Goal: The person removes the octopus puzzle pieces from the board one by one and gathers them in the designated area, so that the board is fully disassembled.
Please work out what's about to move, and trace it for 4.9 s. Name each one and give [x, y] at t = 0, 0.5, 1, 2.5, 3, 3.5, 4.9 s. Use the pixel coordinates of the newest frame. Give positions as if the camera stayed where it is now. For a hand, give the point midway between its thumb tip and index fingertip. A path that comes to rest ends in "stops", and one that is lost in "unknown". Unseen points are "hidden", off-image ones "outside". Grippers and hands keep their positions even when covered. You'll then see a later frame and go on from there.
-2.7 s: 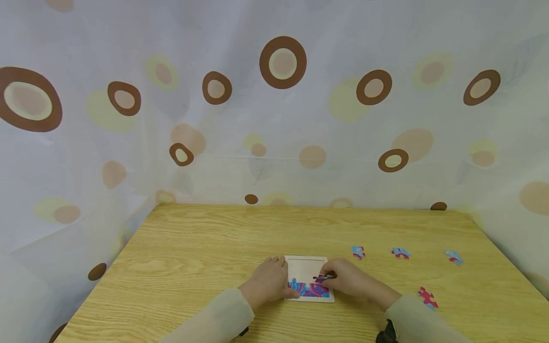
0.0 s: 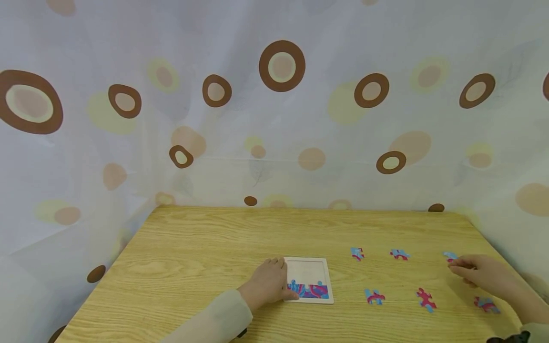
blue and purple corner puzzle piece: [294, 289] [294, 289] [294, 289] [295, 288] [297, 286] [340, 304] hidden
right hand: [441, 262] [361, 257] [313, 273] [302, 275] [305, 274] [345, 291] [397, 342]

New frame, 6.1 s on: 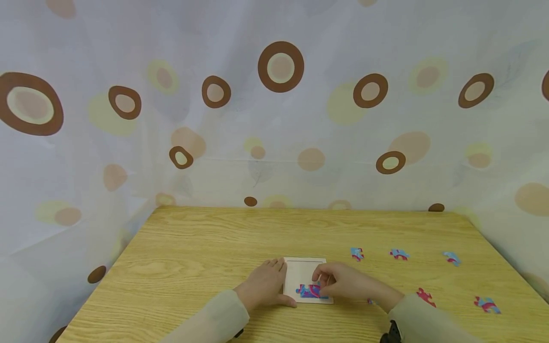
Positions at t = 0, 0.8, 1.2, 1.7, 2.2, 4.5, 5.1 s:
purple edge puzzle piece: [306, 291] [306, 291] [307, 290] [307, 290] [323, 283] hidden hidden
right hand: [321, 282] [316, 284] [317, 280] [316, 279] [334, 272] [440, 319] [370, 280]

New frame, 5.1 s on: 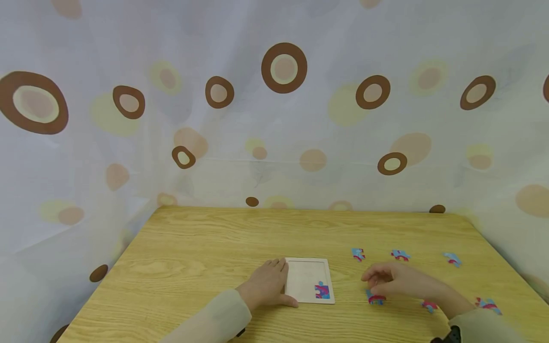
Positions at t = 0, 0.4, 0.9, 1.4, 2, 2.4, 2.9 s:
purple, magenta and blue corner puzzle piece: [323, 292] [323, 292] [323, 291] [323, 291] [323, 291] [323, 290] [332, 284]
right hand: [371, 280] [340, 279] [326, 281] [324, 280] [327, 277] [329, 279] [337, 274]

